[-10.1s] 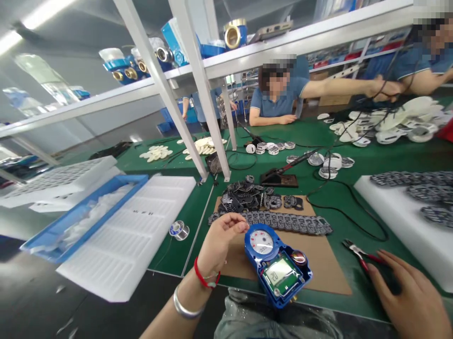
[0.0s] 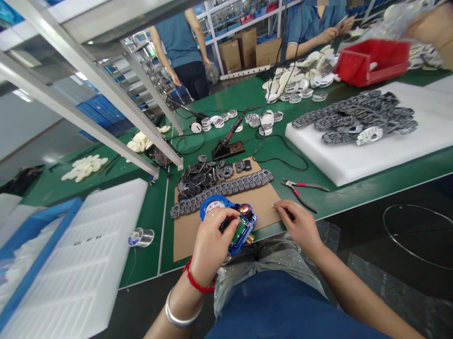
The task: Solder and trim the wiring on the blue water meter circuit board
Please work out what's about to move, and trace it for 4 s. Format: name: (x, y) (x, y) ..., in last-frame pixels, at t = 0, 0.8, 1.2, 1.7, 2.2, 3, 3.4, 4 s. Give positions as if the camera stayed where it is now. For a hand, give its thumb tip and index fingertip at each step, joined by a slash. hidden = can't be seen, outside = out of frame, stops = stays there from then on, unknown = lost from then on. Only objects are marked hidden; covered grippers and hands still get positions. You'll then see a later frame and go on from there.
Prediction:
red-handled cutting pliers: (299, 190) (299, 190) (299, 190) (299, 190) (299, 190) (281, 213) (260, 235) (257, 235)
left hand: (236, 220)/(239, 218) (235, 219)/(239, 218) (235, 221)/(238, 219) (234, 221)/(237, 221) (234, 222)/(237, 220) (215, 199)/(217, 196) stops
right hand: (280, 209)/(276, 210) (276, 209)/(271, 208) (261, 214)/(253, 211) (281, 206)/(274, 203) (286, 200)/(283, 190) (283, 226)/(279, 207) (273, 248)/(259, 224) (280, 249)/(257, 222)

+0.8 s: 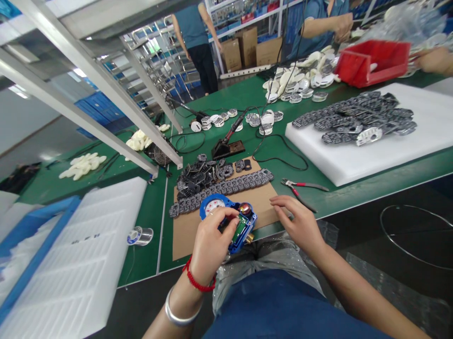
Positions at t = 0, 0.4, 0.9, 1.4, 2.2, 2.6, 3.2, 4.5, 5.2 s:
red-handled cutting pliers: (298, 189) (298, 189) (298, 189) (298, 189) (281, 212) (260, 234) (257, 234) (256, 242) (256, 242)
left hand: (235, 218)/(239, 217) (235, 220)/(238, 218) (233, 220)/(237, 220) (234, 221)/(236, 219) (215, 198)/(217, 195) stops
right hand: (276, 208)/(270, 207) (261, 213)/(253, 210) (281, 206)/(273, 202) (285, 199)/(282, 189) (283, 225)/(279, 206) (273, 247)/(259, 223) (280, 248)/(256, 221) (261, 251)/(261, 230) (260, 251)/(259, 231)

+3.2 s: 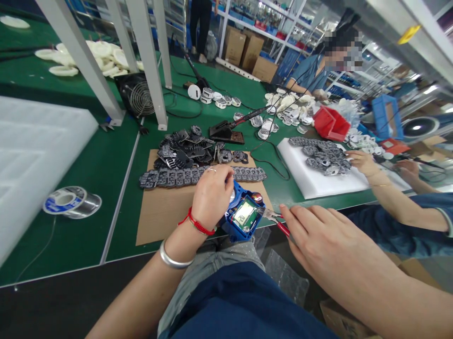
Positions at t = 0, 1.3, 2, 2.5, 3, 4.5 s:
red-handled cutting pliers: (280, 223) (280, 230) (280, 231) (283, 228) (284, 226) (289, 211)
right hand: (303, 238)/(282, 211) (288, 239)/(283, 220) (285, 240)/(280, 221) (287, 237)/(284, 215) (289, 234)/(285, 213) (293, 220)/(290, 204)

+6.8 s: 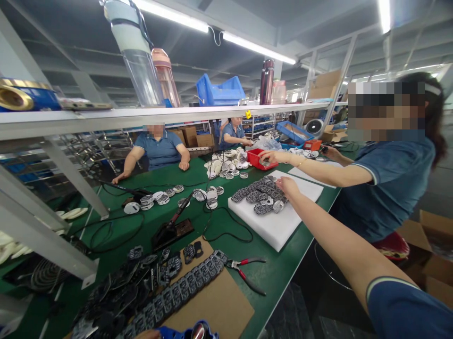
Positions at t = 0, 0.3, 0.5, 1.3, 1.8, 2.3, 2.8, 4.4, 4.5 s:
round metal flux tin: (266, 161) (283, 188) (283, 202) outside outside outside outside hidden hidden
right hand: (278, 175)/(278, 175) (285, 178)/(278, 178) (289, 195)/(275, 194) outside/(209, 328) outside outside (214, 301)/(197, 324) unknown

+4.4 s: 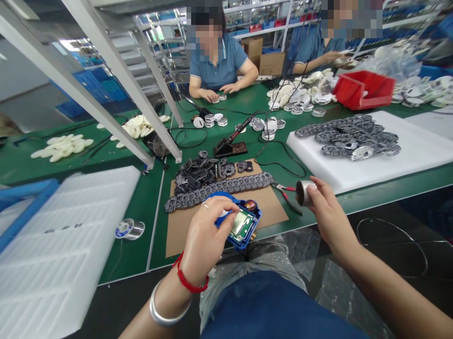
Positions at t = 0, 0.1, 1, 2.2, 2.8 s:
round metal flux tin: hidden hidden (325, 197) hidden (280, 153)
left hand: (233, 213)/(238, 213) (236, 216)/(242, 217) (247, 216)/(253, 217) (242, 217)/(249, 217) (240, 218)/(248, 218)

